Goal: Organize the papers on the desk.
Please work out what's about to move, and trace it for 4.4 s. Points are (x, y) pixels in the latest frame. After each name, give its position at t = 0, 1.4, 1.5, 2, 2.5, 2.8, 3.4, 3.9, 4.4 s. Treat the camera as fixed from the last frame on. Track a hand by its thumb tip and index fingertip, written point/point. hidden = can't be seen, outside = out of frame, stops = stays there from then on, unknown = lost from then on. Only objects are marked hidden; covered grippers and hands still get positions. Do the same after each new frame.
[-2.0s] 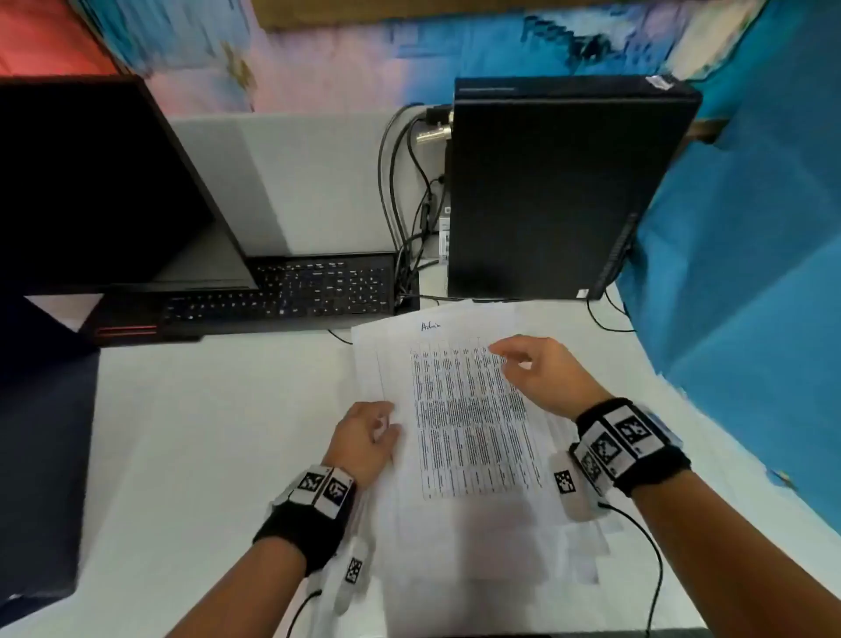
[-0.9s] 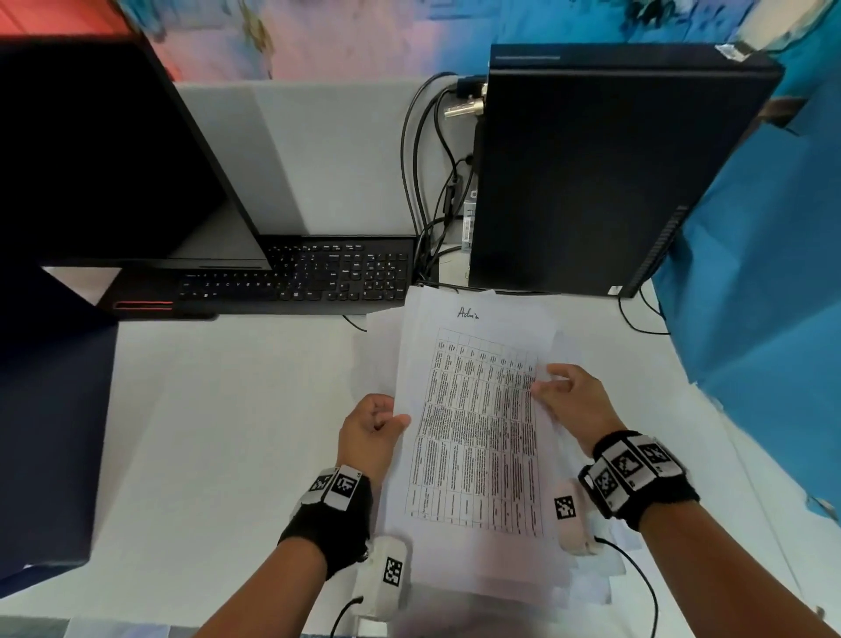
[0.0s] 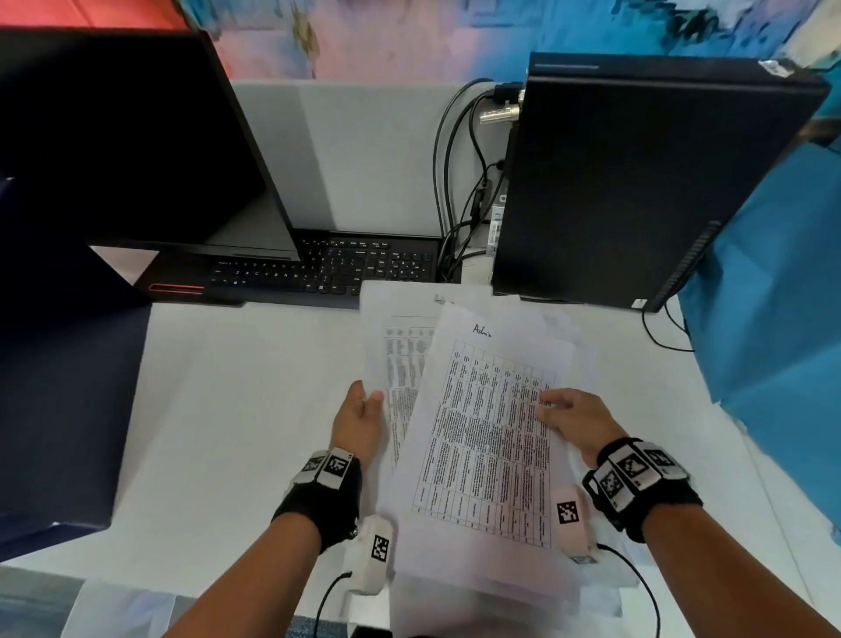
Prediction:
printed sheets headed Admin: (484, 445) (505, 461) (508, 461) (522, 489) (512, 446) (491, 384) (460, 299) (253, 408) (188, 370)
left hand: (380, 391)/(364, 386) (420, 394)/(419, 376) (422, 399)/(429, 386) (436, 434)/(464, 428) (448, 398)/(439, 381) (411, 351)/(417, 343) (381, 320)/(378, 295) (201, 428)/(171, 401) (137, 481)/(159, 436)
right hand: (536, 412)/(537, 396) (565, 415)/(557, 395) (565, 411)/(558, 392) (581, 409)/(573, 395) (571, 378)/(565, 367) (557, 353)/(546, 331) (526, 328)/(527, 295) (358, 412)/(347, 403) (297, 386)/(289, 383)

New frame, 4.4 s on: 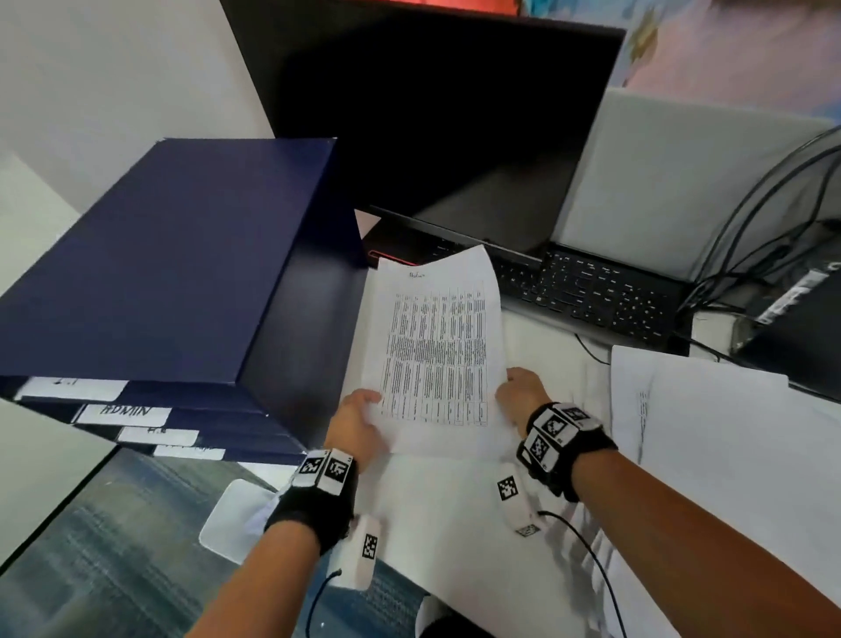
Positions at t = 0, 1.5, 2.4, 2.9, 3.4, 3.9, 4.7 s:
blank white sheet: (723, 454) (722, 534) (738, 582) (742, 599) (707, 546) (709, 546) (597, 415)
left hand: (360, 436)/(380, 400) (666, 507)/(670, 472) (683, 482)/(666, 434) (644, 491)/(669, 488) (637, 440)/(623, 394) (631, 419)/(637, 403) (533, 432)/(525, 394)
right hand: (509, 395)/(494, 387) (788, 527)/(837, 499) (817, 545)/(832, 542) outside (810, 485)/(819, 481) (801, 486)/(810, 479) (659, 423)/(649, 409)

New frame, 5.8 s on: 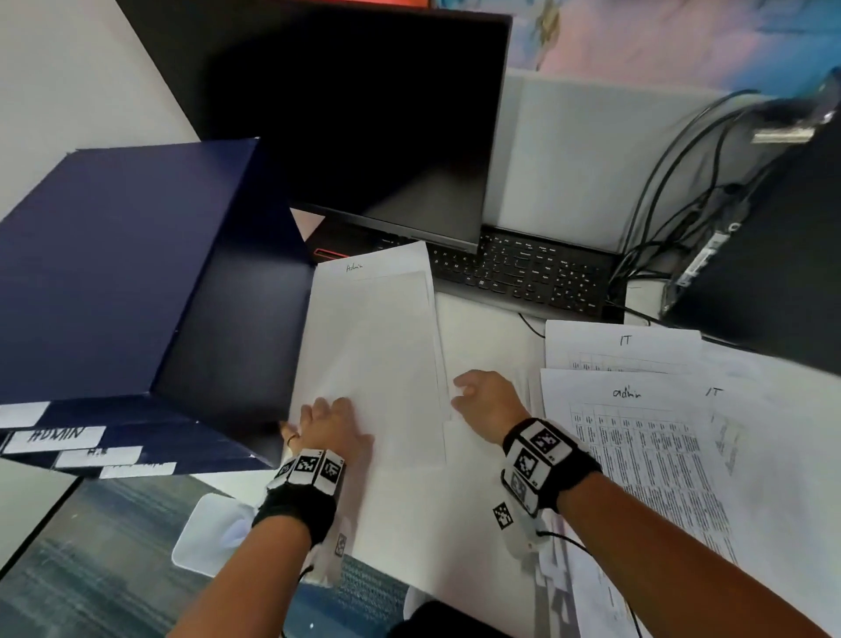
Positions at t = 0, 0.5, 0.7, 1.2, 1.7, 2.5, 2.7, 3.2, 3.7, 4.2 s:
printed sheets headed Admin: (373, 263) (373, 263) (373, 263) (373, 263) (373, 263) (382, 260) (384, 256) (376, 264) (358, 271) (359, 270)
blank white sheet: (371, 368) (371, 371) (371, 371) (371, 371) (371, 371) (367, 360) (365, 355) (360, 361) (337, 351) (338, 352)
printed sheet headed lowercase admin: (650, 480) (650, 480) (650, 510) (669, 531) (629, 458) (563, 407) (551, 388) (500, 346) (429, 333) (421, 330)
left hand: (368, 436)/(347, 412) (522, 419)/(508, 391) (578, 427)/(558, 382) (598, 463)/(616, 468) (519, 398)/(517, 405) (434, 396)/(409, 379) (419, 395)/(409, 379) (404, 380)/(399, 383) (364, 367)/(363, 377) (373, 373)/(372, 383)
right hand: (459, 395)/(457, 379) (682, 450)/(680, 436) (690, 460)/(691, 434) (695, 449)/(703, 438) (664, 422)/(662, 418) (630, 429)/(618, 427) (614, 408)/(599, 400) (563, 374)/(546, 368) (482, 354)/(467, 349) (472, 378)/(461, 378)

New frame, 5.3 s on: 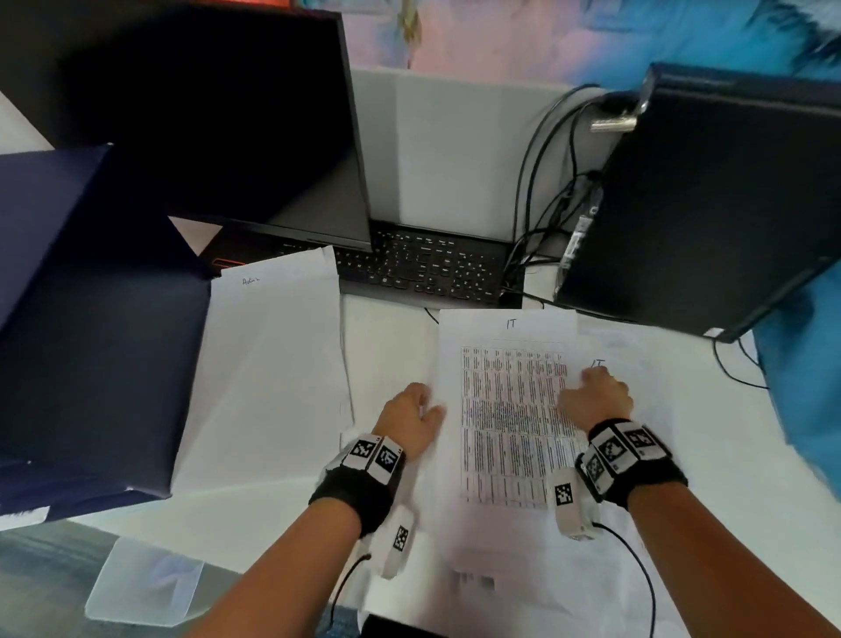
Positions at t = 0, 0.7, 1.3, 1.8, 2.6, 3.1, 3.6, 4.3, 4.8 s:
printed sheets headed IT: (513, 424) (561, 486) (574, 498) (574, 489) (547, 489) (547, 491) (523, 453) (482, 299) (359, 371)
left hand: (441, 404)/(430, 398) (492, 434)/(501, 433) (502, 434)/(526, 442) (488, 410)/(493, 418) (459, 367)/(450, 342) (489, 417)/(494, 406) (448, 367)/(430, 346) (413, 314)/(387, 288) (277, 362)/(259, 342)
right hand: (571, 399)/(583, 378) (628, 412)/(629, 410) (643, 412)/(646, 405) (637, 397)/(647, 378) (594, 395)/(591, 384) (593, 397)/(587, 384) (569, 367)/(563, 361) (534, 323)/(537, 297) (426, 363)/(413, 343)

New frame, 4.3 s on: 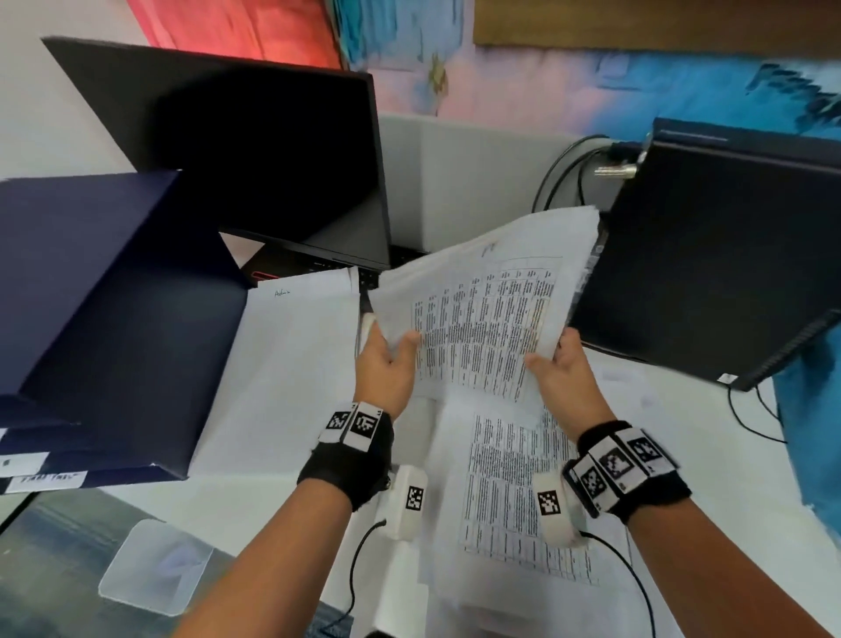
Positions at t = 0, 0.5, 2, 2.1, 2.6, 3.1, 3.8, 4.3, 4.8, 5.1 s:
printed sheets headed IT: (480, 322) (366, 380) (280, 401) stops
second set of printed sheets headed Admin: (519, 487) (519, 487) (519, 487) (519, 487) (535, 479) (533, 480) (542, 499) (583, 543) (560, 488) (500, 448)
left hand: (414, 330)/(394, 306) (291, 365)/(278, 345) (423, 419)/(420, 401) (450, 428)/(446, 419) (471, 444)/(467, 391) (461, 430)/(450, 450) (428, 408)/(435, 429) (491, 480)/(498, 461) (489, 437)/(482, 424) (437, 420)/(406, 409)
right hand: (529, 349)/(534, 325) (427, 379)/(417, 360) (555, 435)/(553, 434) (584, 450)/(597, 439) (591, 457)/(591, 449) (586, 456)/(591, 452) (591, 459)/(592, 456) (610, 462)/(603, 447) (610, 428)/(606, 413) (554, 423)/(546, 414)

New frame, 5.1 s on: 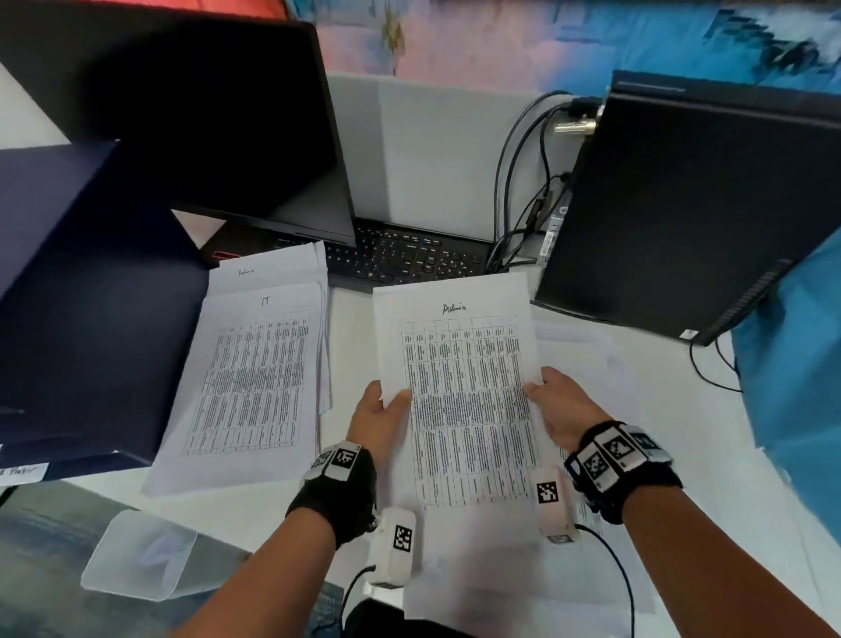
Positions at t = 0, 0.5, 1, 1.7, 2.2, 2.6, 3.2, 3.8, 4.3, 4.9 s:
printed sheets headed IT: (250, 381) (250, 381) (250, 381) (245, 374) (211, 343) (191, 327) (234, 340) (251, 379) stops
second set of printed sheets headed Admin: (467, 410) (409, 381) (417, 384) (419, 378) (367, 355) (290, 331) (290, 329) hidden hidden hidden
printed sheet headed HR: (511, 389) (511, 389) (511, 389) (511, 389) (511, 389) (511, 389) (511, 389) (511, 389) (521, 453) (548, 456)
left hand: (407, 389)/(377, 381) (310, 384)/(300, 381) (333, 392)/(282, 380) (286, 377)/(297, 341) (206, 384)/(217, 350) (178, 375)/(192, 340) (228, 379)/(242, 345) (343, 397)/(319, 357) (463, 426)/(451, 423) (482, 452)/(489, 424)
right hand: (523, 385)/(516, 378) (464, 387)/(457, 384) (466, 391)/(476, 384) (461, 385)/(482, 376) (408, 364)/(419, 356) (328, 337)/(330, 334) (316, 353)/(310, 342) (521, 382)/(515, 388) (583, 421)/(602, 398) (599, 427)/(587, 419)

